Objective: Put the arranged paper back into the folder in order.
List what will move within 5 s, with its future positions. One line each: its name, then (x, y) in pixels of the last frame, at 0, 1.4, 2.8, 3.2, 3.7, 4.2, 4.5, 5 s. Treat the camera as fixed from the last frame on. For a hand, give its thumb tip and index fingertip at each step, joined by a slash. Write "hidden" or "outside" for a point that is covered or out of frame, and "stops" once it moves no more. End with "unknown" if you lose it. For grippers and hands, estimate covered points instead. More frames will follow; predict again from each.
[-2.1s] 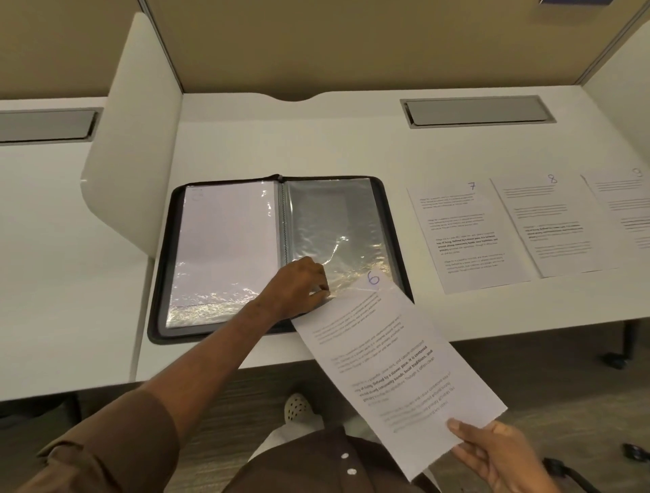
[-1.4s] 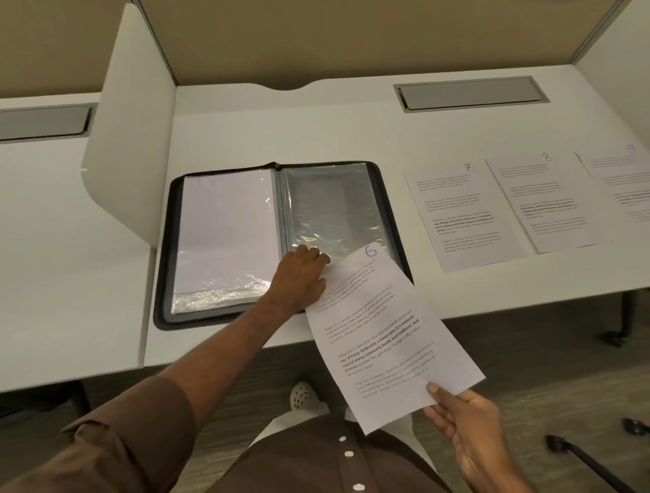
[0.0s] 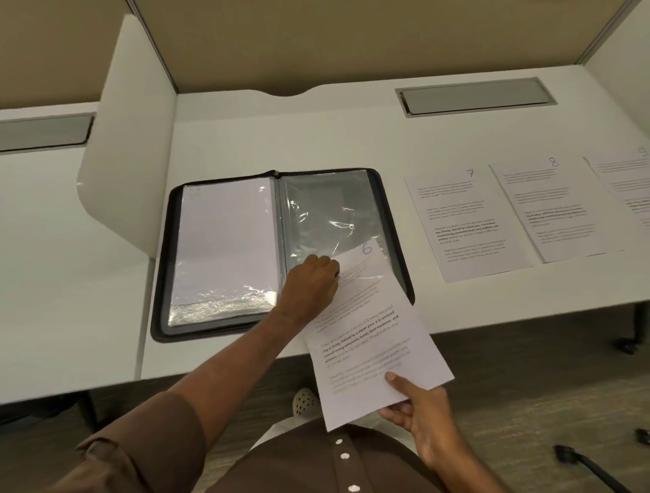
printed sheet numbered 6: (368, 333) (344, 265) (334, 228) (335, 228) (335, 228) (335, 228) (336, 228) (321, 228)
left hand: (334, 277)/(329, 275) (353, 286)/(348, 277) (358, 281)/(354, 275) (343, 270)/(330, 246) (384, 260)/(359, 237) (374, 255)/(361, 241) (366, 238)/(357, 224) (338, 209)/(329, 223)
right hand: (386, 382)/(396, 363) (361, 323)/(356, 327) (339, 291)/(336, 267) (374, 306)/(361, 297) (397, 241)/(384, 243) (384, 237)/(380, 218) (385, 222)/(378, 211) (346, 245)/(332, 229)

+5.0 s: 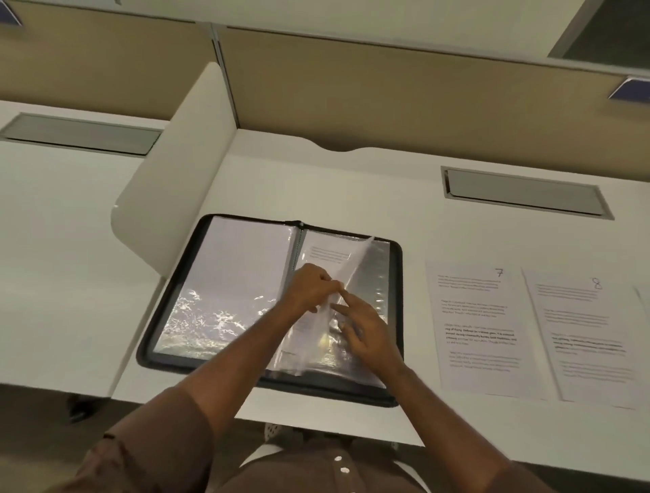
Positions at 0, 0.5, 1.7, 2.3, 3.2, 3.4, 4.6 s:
printed sheet numbered 6: (325, 293) (241, 271) (234, 278) stops
printed sheet numbered 7: (476, 327) (476, 327) (476, 327) (476, 327) (495, 327) (510, 321) (349, 372)
clear plastic sleeve: (323, 300) (239, 276) (231, 286) stops
left hand: (344, 283)/(332, 293) (208, 267)/(183, 275) (338, 277)/(325, 242) (444, 320)/(431, 292) (455, 339)/(436, 305) (453, 327)/(427, 298) (310, 366)/(310, 363)
right hand: (342, 322)/(332, 302) (327, 311)/(326, 290) (375, 289)/(394, 267) (484, 322)/(506, 300) (524, 315)/(522, 314) (530, 306)/(527, 299) (391, 379)/(392, 370)

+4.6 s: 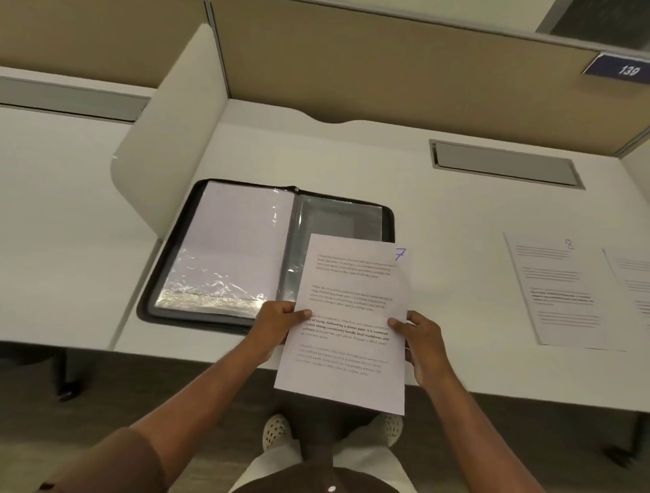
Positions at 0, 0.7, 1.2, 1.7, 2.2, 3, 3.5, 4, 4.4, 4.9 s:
printed sheet numbered 7: (348, 318) (333, 301) (361, 315) (338, 391) (368, 372) (401, 334) (353, 405) (348, 408) (347, 415) (353, 422)
clear plastic sleeve: (338, 224) (338, 224) (338, 224) (338, 224) (338, 224) (338, 224) (338, 224) (333, 274) stops
left hand: (311, 313)/(311, 312) (296, 304)/(295, 305) (293, 281)/(300, 287) (307, 300)/(307, 296) (312, 307)/(311, 295) (315, 328)/(319, 311) (311, 309)/(301, 313) (315, 304)/(307, 305) (314, 305)/(309, 301) (311, 303)/(305, 305)
right hand: (388, 322)/(388, 315) (357, 362)/(362, 355) (362, 374)/(380, 362) (373, 457)/(376, 412) (400, 427)/(411, 399) (417, 404)/(436, 380) (397, 451)/(403, 410) (398, 456)/(404, 419) (398, 471)/(401, 433) (403, 492)/(402, 454)

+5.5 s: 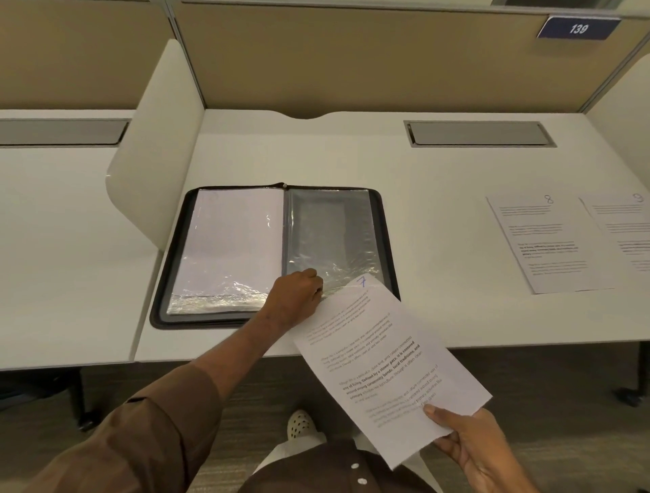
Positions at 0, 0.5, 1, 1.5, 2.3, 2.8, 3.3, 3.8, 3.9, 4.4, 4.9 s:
printed sheet numbered 7: (384, 364) (376, 353) (367, 349) (373, 351) (370, 352) (368, 349) (369, 353) (368, 354) (369, 355) (366, 372) (365, 365)
left hand: (320, 288)/(316, 290) (309, 293)/(305, 288) (294, 290)/(293, 289) (296, 289)/(290, 292) (296, 295)/(290, 295) (292, 294)/(287, 296) (292, 295)/(285, 296) (288, 313)/(286, 324) (290, 322)/(291, 336) (304, 326)/(307, 330) (304, 314)/(306, 321)
right hand: (421, 417)/(427, 394) (407, 403)/(417, 384) (396, 401)/(408, 378) (406, 404)/(416, 385) (401, 399)/(413, 380) (398, 400)/(410, 380) (403, 401)/(414, 383) (400, 405)/(409, 388) (399, 405)/(410, 390) (406, 424)/(408, 407) (423, 383)/(413, 385)

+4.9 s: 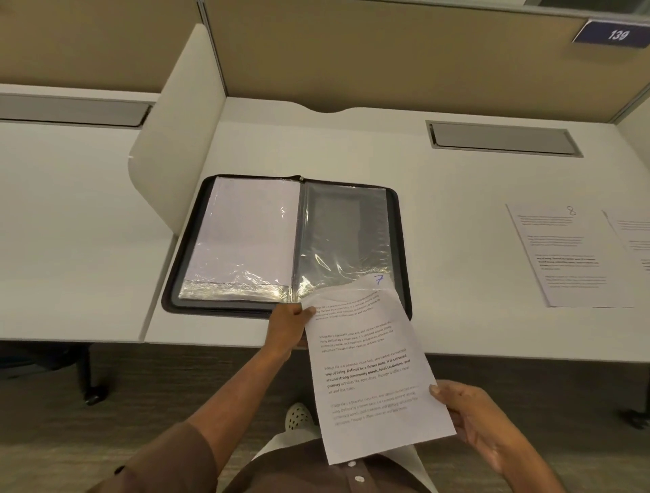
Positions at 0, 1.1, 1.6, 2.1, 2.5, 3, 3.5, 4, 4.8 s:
printed sheet numbered 7: (372, 364) (350, 341) (348, 303) (347, 289) (346, 273) (345, 243) (344, 235) stops
left hand: (313, 308)/(315, 315) (308, 311)/(310, 314) (302, 311)/(304, 315) (302, 300)/(308, 316) (296, 262)/(288, 244) (294, 265)/(285, 240) (294, 264)/(285, 241) (306, 263)/(297, 242) (384, 267)/(373, 251)
right hand: (430, 387)/(420, 389) (394, 371)/(390, 367) (386, 334)/(384, 334) (344, 333)/(346, 312) (334, 319)/(344, 285) (337, 282)/(342, 261) (339, 286)/(343, 262) (400, 311)/(389, 299) (419, 280)/(424, 261)

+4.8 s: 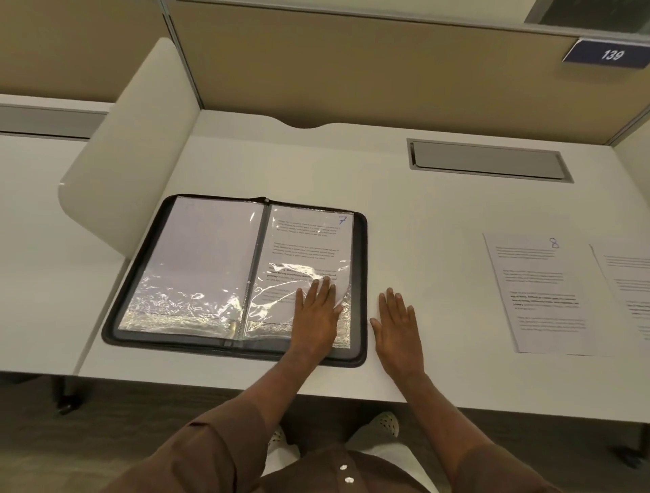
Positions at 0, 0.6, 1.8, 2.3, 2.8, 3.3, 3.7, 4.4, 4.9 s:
printed sheet numbered 7: (305, 264) (278, 244) (200, 256) stops
printed sheet numbered 8: (540, 292) (540, 292) (540, 292) (540, 292) (540, 292) (541, 293) (548, 298) (485, 275) (379, 262)
clear plastic sleeve: (304, 271) (276, 251) (197, 264) stops
left hand: (338, 304)/(331, 284) (243, 260)/(246, 273) (286, 289)/(282, 256) (421, 296)/(413, 263) (508, 315)/(499, 284) (523, 323)/(507, 290) (515, 315)/(506, 290) (420, 275)/(425, 275) (312, 284)/(335, 275)
right hand: (376, 318)/(386, 296) (374, 318)/(385, 297) (376, 313)/(389, 291) (470, 312)/(480, 293) (562, 322)/(585, 310) (582, 313)/(602, 308) (578, 308)/(591, 315) (512, 300)/(513, 295) (403, 282)/(404, 277)

